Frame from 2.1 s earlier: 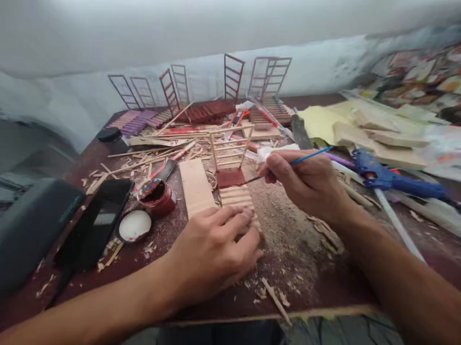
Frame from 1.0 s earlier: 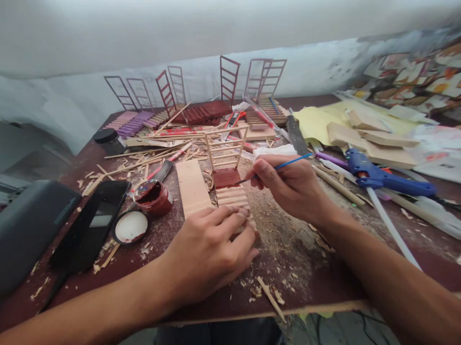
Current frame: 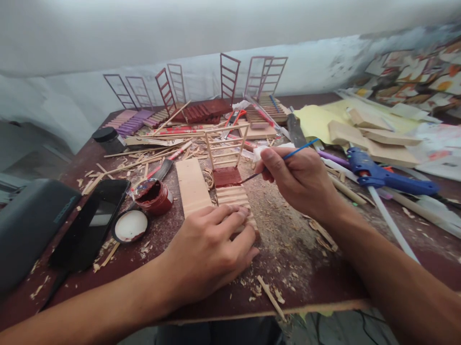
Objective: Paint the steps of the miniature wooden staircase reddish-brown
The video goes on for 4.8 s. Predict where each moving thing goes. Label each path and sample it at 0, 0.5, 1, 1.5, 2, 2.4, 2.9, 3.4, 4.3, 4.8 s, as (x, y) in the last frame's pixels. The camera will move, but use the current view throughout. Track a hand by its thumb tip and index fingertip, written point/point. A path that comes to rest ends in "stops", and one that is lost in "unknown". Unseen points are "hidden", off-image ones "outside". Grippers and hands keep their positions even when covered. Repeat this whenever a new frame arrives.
thin blue paintbrush: (279, 160) (273, 169) (272, 171) (278, 171) (273, 174) (274, 173) (274, 175) (273, 174) (273, 173) (282, 166)
right hand: (260, 153)/(258, 177) (252, 167)/(252, 185) (252, 168)/(254, 182) (260, 169)/(249, 168) (257, 171)/(246, 172) (256, 172)/(246, 172) (258, 172)/(248, 174) (257, 172)/(246, 173) (259, 170)/(249, 174) (268, 163)/(258, 169)

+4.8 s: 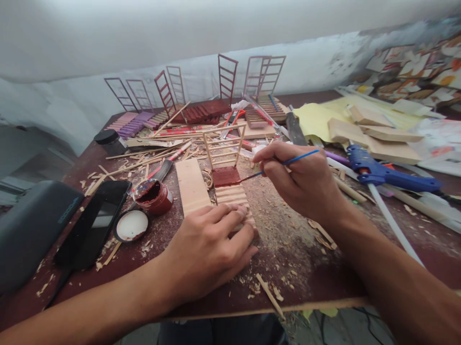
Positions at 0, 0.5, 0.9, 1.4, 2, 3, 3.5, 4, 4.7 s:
thin blue paintbrush: (279, 165) (275, 167) (278, 165) (282, 161) (279, 164) (279, 163) (274, 166) (274, 163) (268, 159)
left hand: (256, 248)/(254, 227) (256, 247)/(253, 228) (257, 248)/(254, 228) (256, 247)/(255, 228) (256, 248)/(253, 229) (256, 249)/(253, 229) (256, 247)/(254, 228) (256, 248)/(253, 229) (252, 238)/(253, 221)
right hand: (265, 162)/(255, 168) (263, 163)/(252, 170) (266, 160)/(255, 168) (271, 156)/(259, 163) (268, 158)/(256, 167) (268, 158)/(256, 167) (262, 165)/(248, 169) (263, 158)/(253, 163) (248, 158)/(256, 174)

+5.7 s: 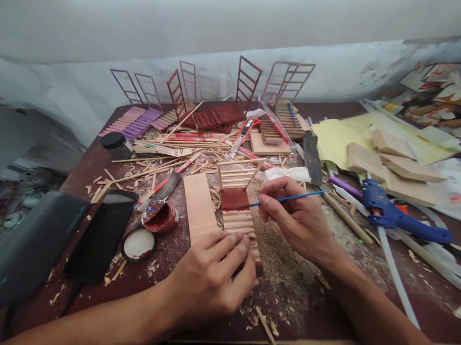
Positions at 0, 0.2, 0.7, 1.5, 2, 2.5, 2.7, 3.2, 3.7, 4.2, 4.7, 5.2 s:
thin blue paintbrush: (281, 199) (275, 201) (277, 199) (282, 199) (282, 198) (287, 197) (286, 196) (291, 196) (294, 196) (298, 196) (298, 195) (286, 202)
right hand: (260, 196)/(260, 196) (256, 198)/(256, 195) (259, 195)/(260, 188) (264, 194)/(266, 186) (263, 196)/(265, 186) (268, 197)/(272, 184) (267, 198)/(269, 184) (275, 196)/(276, 183) (277, 196)/(279, 182) (277, 195)/(278, 183) (282, 195)/(282, 182) (264, 200)/(268, 189)

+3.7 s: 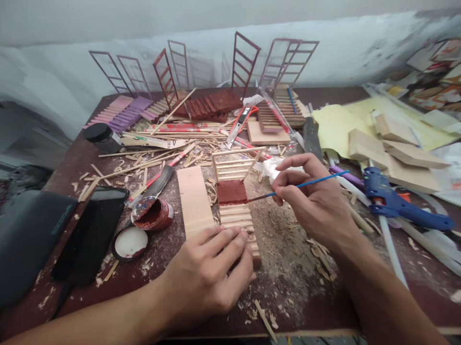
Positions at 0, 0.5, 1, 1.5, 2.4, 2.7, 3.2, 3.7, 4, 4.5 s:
thin blue paintbrush: (295, 187) (299, 187) (299, 186) (287, 194) (280, 193) (283, 191) (289, 189) (291, 192) (302, 192) (325, 190)
left hand: (251, 268)/(252, 249) (250, 271)/(252, 251) (251, 269)/(252, 250) (249, 267)/(252, 250) (250, 270)/(252, 252) (250, 268)/(251, 250) (250, 269)/(252, 251) (250, 269)/(253, 251) (251, 269)/(252, 251) (251, 286)/(257, 271)
right hand: (277, 187)/(279, 172) (277, 186)/(278, 173) (282, 186)/(282, 172) (263, 192)/(267, 180) (253, 198)/(260, 190) (264, 191)/(261, 195) (273, 190)/(269, 200) (273, 192)/(271, 202) (282, 192)/(278, 200) (295, 182)/(307, 183)

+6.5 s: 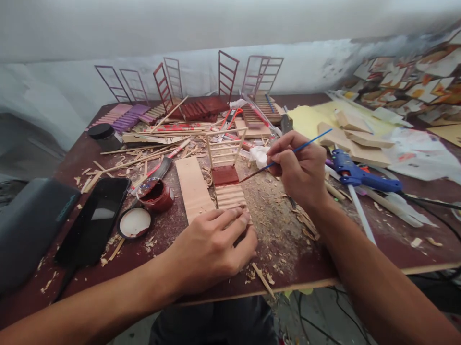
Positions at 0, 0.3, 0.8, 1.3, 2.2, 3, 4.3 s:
thin blue paintbrush: (286, 155) (279, 159) (263, 166) (261, 168) (265, 166) (266, 166) (272, 165)
right hand: (275, 155)/(271, 156) (258, 162)/(256, 160) (246, 167)/(244, 168) (246, 169)/(243, 170) (250, 168)/(244, 167) (251, 168)/(246, 167) (256, 168)/(250, 168)

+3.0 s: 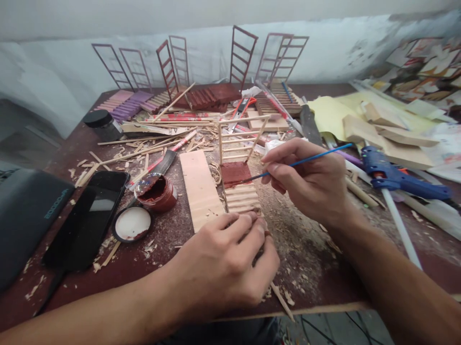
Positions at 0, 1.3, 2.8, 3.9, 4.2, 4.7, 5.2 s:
thin blue paintbrush: (292, 164) (299, 163) (307, 159) (306, 160) (308, 159) stops
right hand: (271, 166)/(266, 165) (276, 166)/(271, 166) (288, 162)/(282, 165) stops

